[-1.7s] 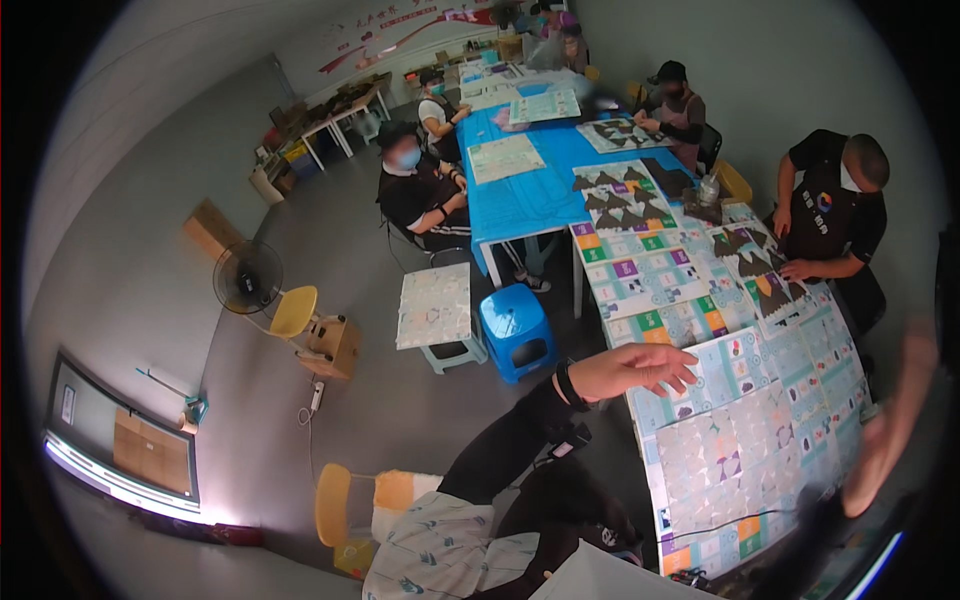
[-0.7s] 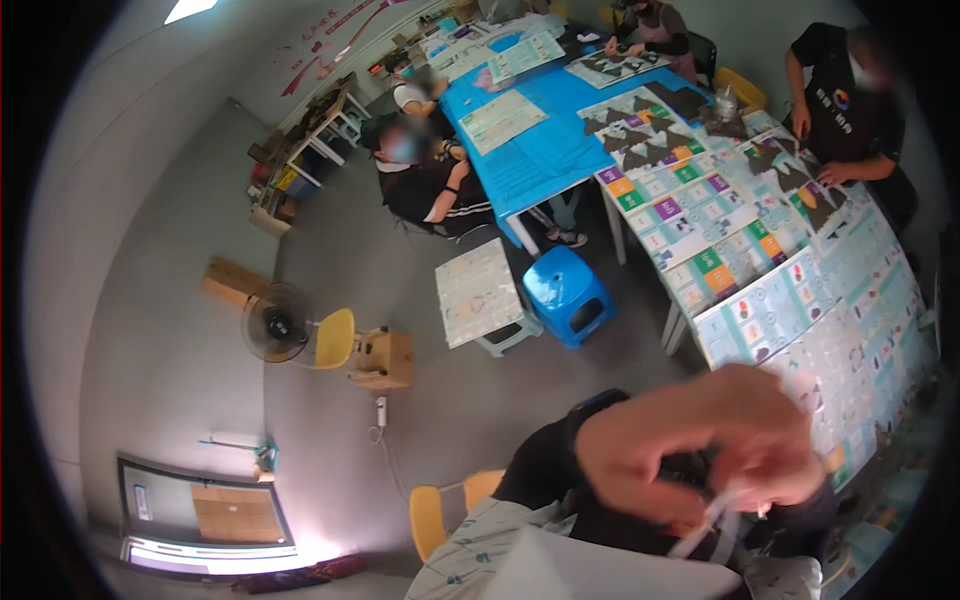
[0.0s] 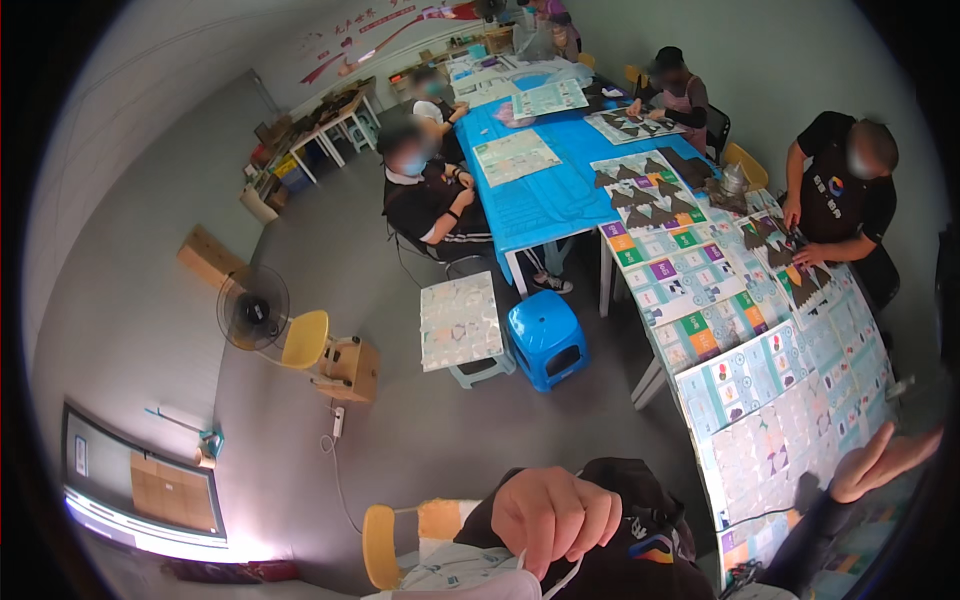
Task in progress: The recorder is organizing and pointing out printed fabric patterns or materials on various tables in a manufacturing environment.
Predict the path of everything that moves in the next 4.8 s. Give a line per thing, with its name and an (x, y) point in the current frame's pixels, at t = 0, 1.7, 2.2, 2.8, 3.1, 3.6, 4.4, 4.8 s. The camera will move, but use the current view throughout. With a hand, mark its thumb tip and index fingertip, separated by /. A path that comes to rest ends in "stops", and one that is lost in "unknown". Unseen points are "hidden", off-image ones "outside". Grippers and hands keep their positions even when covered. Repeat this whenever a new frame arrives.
left hand: (524, 568)/(531, 577) outside/(555, 594) (548, 582)/(552, 573) (594, 563)/(593, 559) (616, 556)/(617, 553) (623, 560)/(627, 558) unknown

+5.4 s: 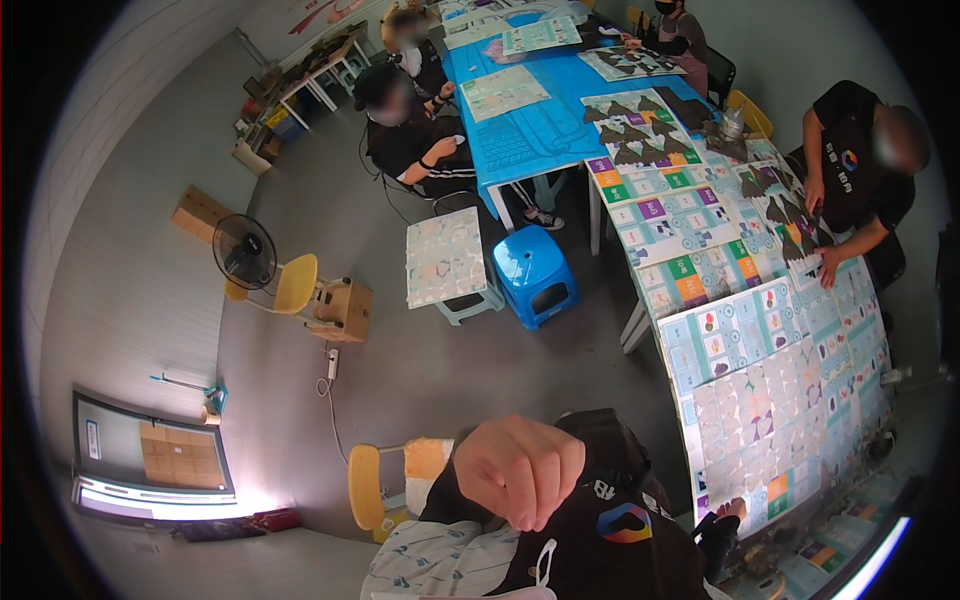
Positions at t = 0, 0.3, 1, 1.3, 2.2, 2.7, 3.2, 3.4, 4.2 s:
left hand: (521, 526)/(521, 525) (518, 525)/(519, 524) (515, 523)/(516, 522) (517, 523)/(515, 522) (528, 495)/(532, 499) (643, 449)/(661, 460) (664, 441)/(703, 417) (651, 439)/(685, 415) (662, 475)/(639, 468)

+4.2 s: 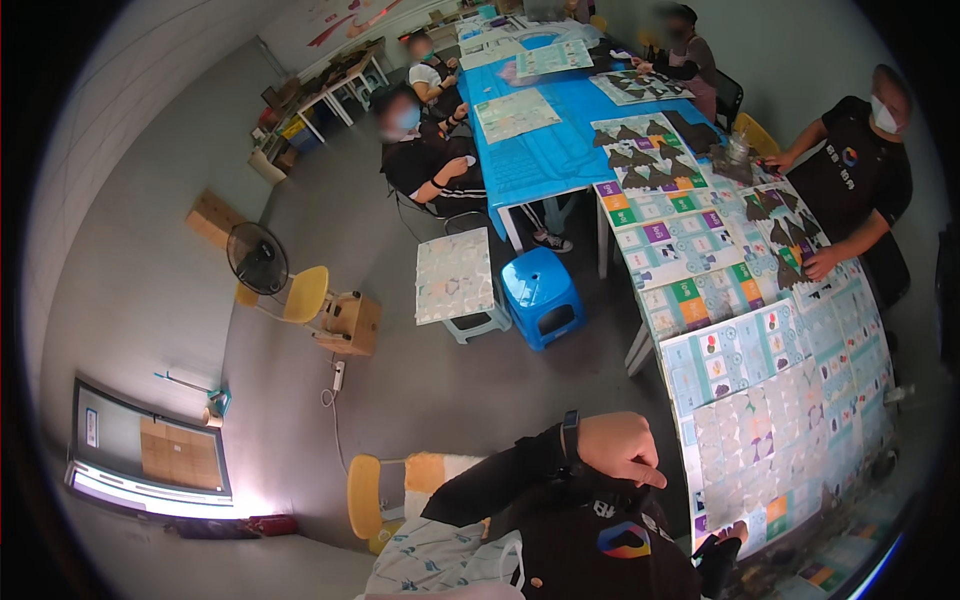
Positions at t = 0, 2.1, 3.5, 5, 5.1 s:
left hand: (654, 488)/(632, 481) (627, 455)/(634, 448) (619, 451)/(627, 445) (623, 442)/(632, 438) (620, 442)/(629, 437)
right hand: (740, 511)/(736, 511) (723, 535)/(720, 535) (712, 534)/(710, 532) (707, 530)/(703, 531) (711, 537)/(708, 537)

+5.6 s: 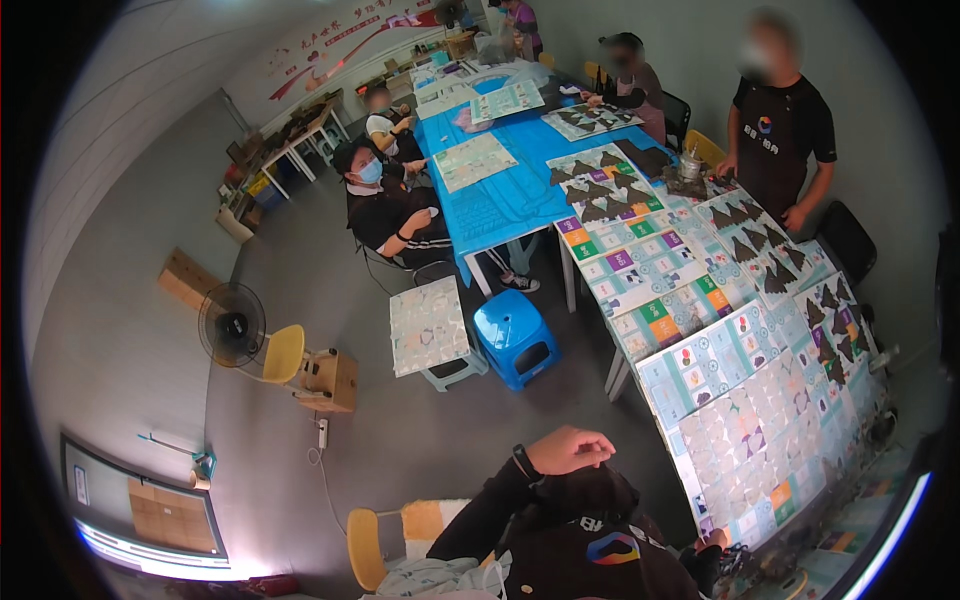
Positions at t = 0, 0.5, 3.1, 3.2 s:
left hand: (602, 456)/(611, 451) (543, 380)/(544, 353) (555, 417)/(565, 407) (556, 417)/(565, 407)
right hand: (716, 531)/(713, 529) (793, 464)/(809, 454) (716, 533)/(713, 535) (715, 533)/(712, 535)

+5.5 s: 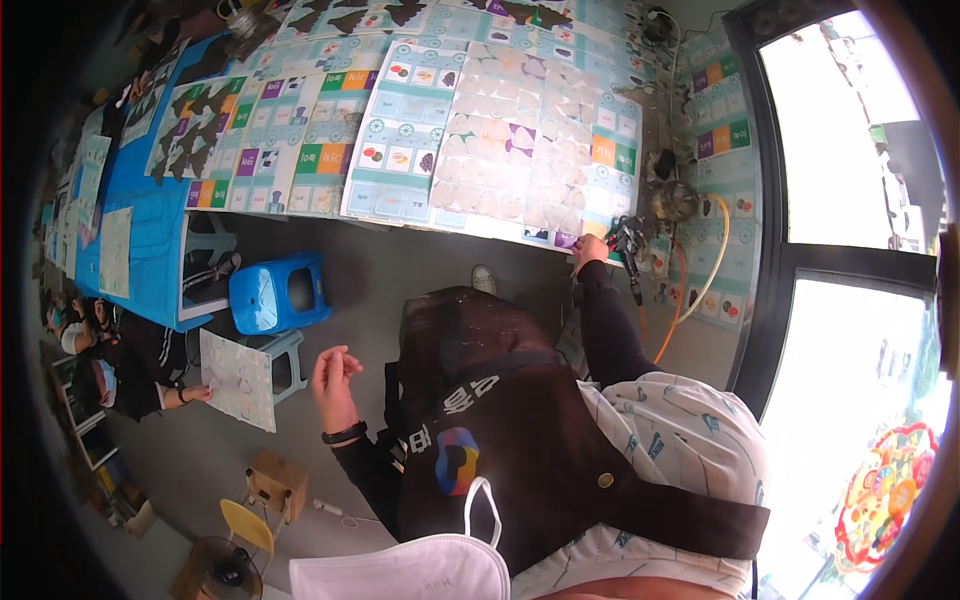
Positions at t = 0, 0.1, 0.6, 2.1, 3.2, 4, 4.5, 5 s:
printed board covered with pale fabric cutouts: (514, 142) (514, 142) (514, 142) (539, 162) (295, 124) (277, 294) (298, 274) (301, 264)
left hand: (336, 354)/(345, 350) (336, 354)/(344, 350) (347, 344)/(355, 339) (293, 350)/(302, 345) (264, 349)/(270, 343) (323, 453)/(326, 447) (372, 448)/(375, 443) (233, 472)/(225, 457)
right hand: (585, 236)/(582, 234) (585, 233)/(583, 232) (578, 224)/(571, 221) (617, 232)/(628, 231) (451, 127)/(438, 108) (339, 239)/(331, 230) (352, 231)/(344, 225) (355, 234)/(348, 226)

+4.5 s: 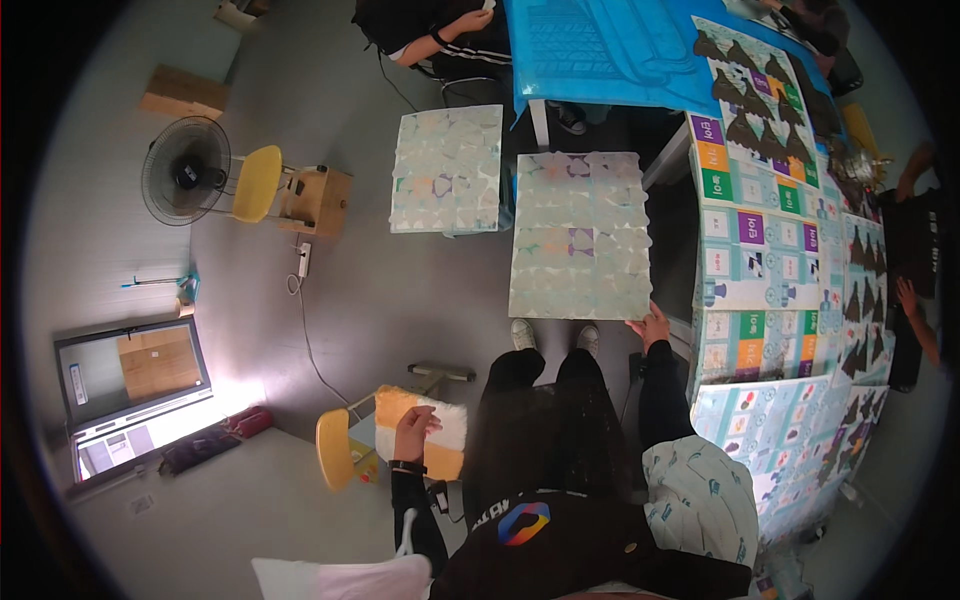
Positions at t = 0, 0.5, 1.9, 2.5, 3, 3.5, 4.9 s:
printed board covered with pale fabric cutouts: (581, 238) (583, 226) (566, 437) stops
left hand: (425, 413)/(430, 411) (409, 415)/(422, 383) outside outside outside outside (401, 416)/(437, 394)
right hand: (642, 318)/(644, 301) (628, 300)/(634, 287) outside unknown

